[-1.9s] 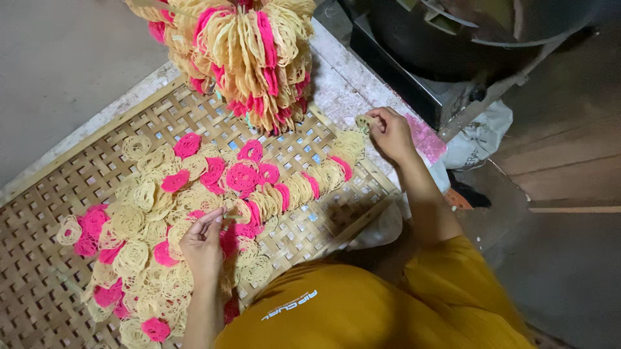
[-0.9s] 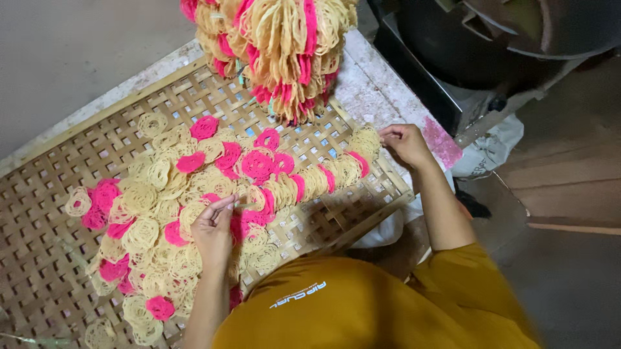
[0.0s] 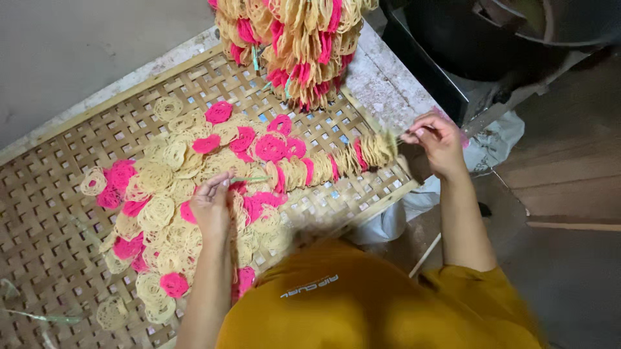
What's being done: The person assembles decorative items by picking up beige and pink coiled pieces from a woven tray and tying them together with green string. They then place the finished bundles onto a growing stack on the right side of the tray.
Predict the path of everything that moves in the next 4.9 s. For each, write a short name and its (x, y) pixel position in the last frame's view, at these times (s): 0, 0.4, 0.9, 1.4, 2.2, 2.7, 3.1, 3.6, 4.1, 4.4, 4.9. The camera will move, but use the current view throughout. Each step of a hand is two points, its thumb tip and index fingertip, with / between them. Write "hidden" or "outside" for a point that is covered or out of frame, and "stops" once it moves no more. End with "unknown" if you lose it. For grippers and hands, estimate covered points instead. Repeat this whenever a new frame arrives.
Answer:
left hand: (225, 181)/(226, 173) (224, 173)/(224, 166) (235, 172)/(238, 162) (387, 170)/(389, 157) (398, 158)/(400, 159) (404, 152)/(408, 151) (409, 158)/(406, 159) (409, 162)/(408, 162) (403, 157)/(403, 157) (401, 151)/(395, 153) (396, 157)/(389, 155)
right hand: (417, 128)/(414, 128) (414, 156)/(412, 150) (404, 154)/(401, 144) (388, 157)/(399, 146) (431, 158)/(443, 148) (426, 162)/(438, 152) (425, 160)/(435, 151) (426, 162)/(434, 153) (407, 168)/(415, 153) (405, 170)/(410, 155) (414, 157)/(415, 157)

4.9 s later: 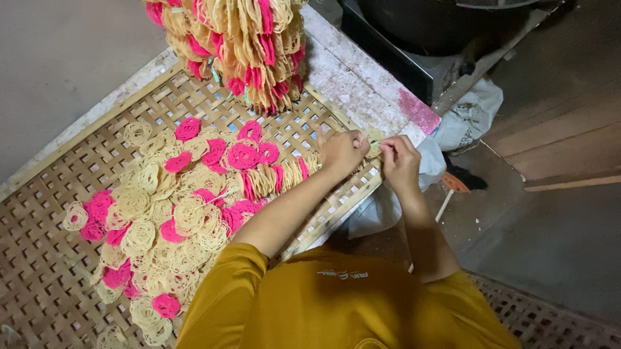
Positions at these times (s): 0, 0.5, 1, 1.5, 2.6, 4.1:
strand of beige and pink coils on green string: (303, 169) (300, 166) (287, 171) (299, 168) (298, 168) (294, 169)
left hand: (368, 146)/(361, 145) (370, 158)/(369, 141) (212, 195)/(205, 183) (220, 195)/(213, 186) (199, 196)/(199, 181) (188, 193)/(201, 178)
right hand: (384, 144)/(384, 143) (396, 160)/(392, 154) (299, 159)/(294, 156) (230, 186)/(231, 183) (230, 192)/(235, 190) (226, 192)/(229, 192)

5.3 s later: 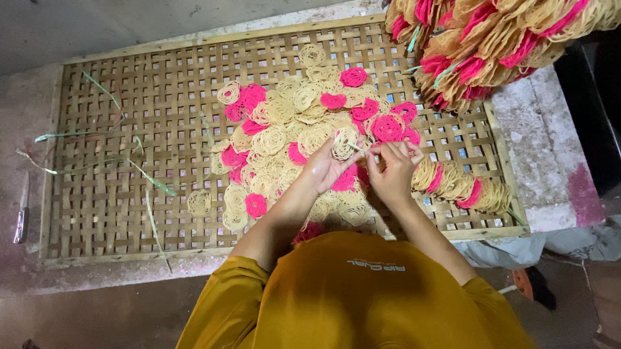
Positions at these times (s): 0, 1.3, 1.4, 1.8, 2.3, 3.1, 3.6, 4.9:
beige coiled piece: (344, 143) (372, 145) (371, 149) hidden hidden hidden hidden hidden
beige coiled piece: hidden hidden hidden hidden (317, 135) (320, 131) (318, 128) (367, 155)
left hand: (334, 135)/(353, 133) (364, 142)/(380, 136) (365, 140)/(381, 135) (377, 144)/(391, 128) (325, 143)/(316, 134) (322, 134)/(317, 119) (317, 128)/(308, 110) (359, 149)/(373, 135)
right hand: (368, 153)/(371, 153) (374, 155)/(377, 156) (373, 154)/(377, 155) (375, 153)/(376, 148) (360, 155)/(362, 157) (361, 154)/(363, 155) (359, 153)/(361, 154) (382, 147)/(385, 136)

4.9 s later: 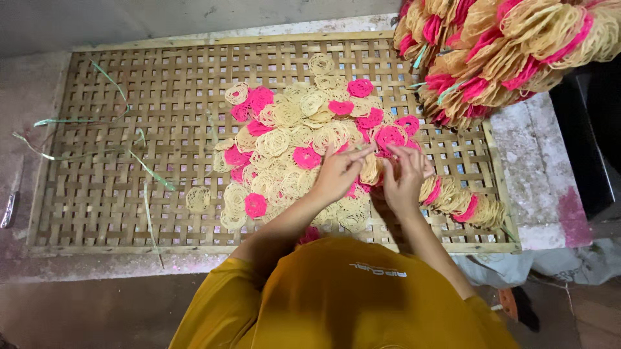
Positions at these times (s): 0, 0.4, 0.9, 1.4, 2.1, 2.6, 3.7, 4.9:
beige coiled piece: hidden hidden hidden (336, 151) (365, 158) hidden hidden hidden
left hand: (362, 159)/(376, 147) (334, 152)/(344, 124) (318, 141)/(324, 125) (336, 146)/(341, 136) (360, 160)/(370, 140) (340, 147)/(337, 129) (358, 155)/(373, 145) (329, 135)/(335, 126)
right hand: (383, 159)/(387, 149) (370, 159)/(368, 158) (355, 161)/(357, 158) (357, 157)/(359, 159) (367, 159)/(368, 157) (359, 159)/(359, 159) (381, 154)/(384, 139) (358, 155)/(359, 157)

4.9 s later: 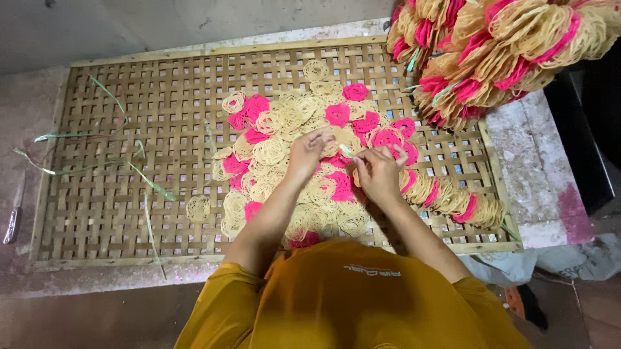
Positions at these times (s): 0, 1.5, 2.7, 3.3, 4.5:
beige coiled piece: hidden hidden hidden (342, 143) (359, 167)
left hand: (325, 140)/(331, 131) (332, 164)/(330, 150) (335, 122)/(329, 119) (334, 142)/(336, 141) (342, 155)/(349, 130)
right hand: (355, 159)/(356, 160) (362, 161)/(362, 161) (358, 159)/(358, 163) (358, 158)/(359, 159) (370, 159)/(370, 158)

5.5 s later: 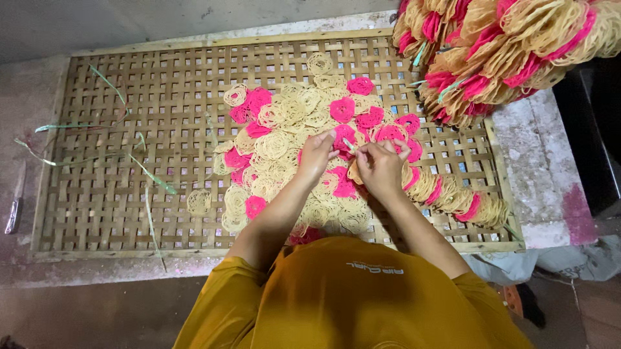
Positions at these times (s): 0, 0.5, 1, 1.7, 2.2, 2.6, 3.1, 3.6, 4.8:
strand of beige and pink coils on green string: (437, 191) (437, 192) (434, 192) (434, 191) (435, 190) (432, 193) (427, 193) (426, 186) (358, 146)
pink coiled piece: (343, 138) (356, 144) (354, 158) hidden hidden hidden hidden hidden hidden
pink coiled piece: (301, 157) (301, 157) (301, 157) (330, 144) (346, 145) (352, 163) (352, 165) (355, 161) (245, 129)
left hand: (334, 130)/(344, 127) (349, 146)/(357, 138) (342, 148)/(354, 135) (320, 135)/(331, 133) (335, 140)/(348, 135) (342, 160)/(350, 151) (341, 152)/(343, 147) (347, 147)/(349, 142) (219, 108)/(222, 102)
right hand: (358, 152)/(359, 153) (361, 152)/(361, 152) (362, 156)/(364, 155) (351, 155)/(354, 157) (352, 151)/(354, 152) (384, 165)/(389, 153) (516, 242)/(536, 221) (509, 216)/(517, 203) (497, 129)/(493, 135)

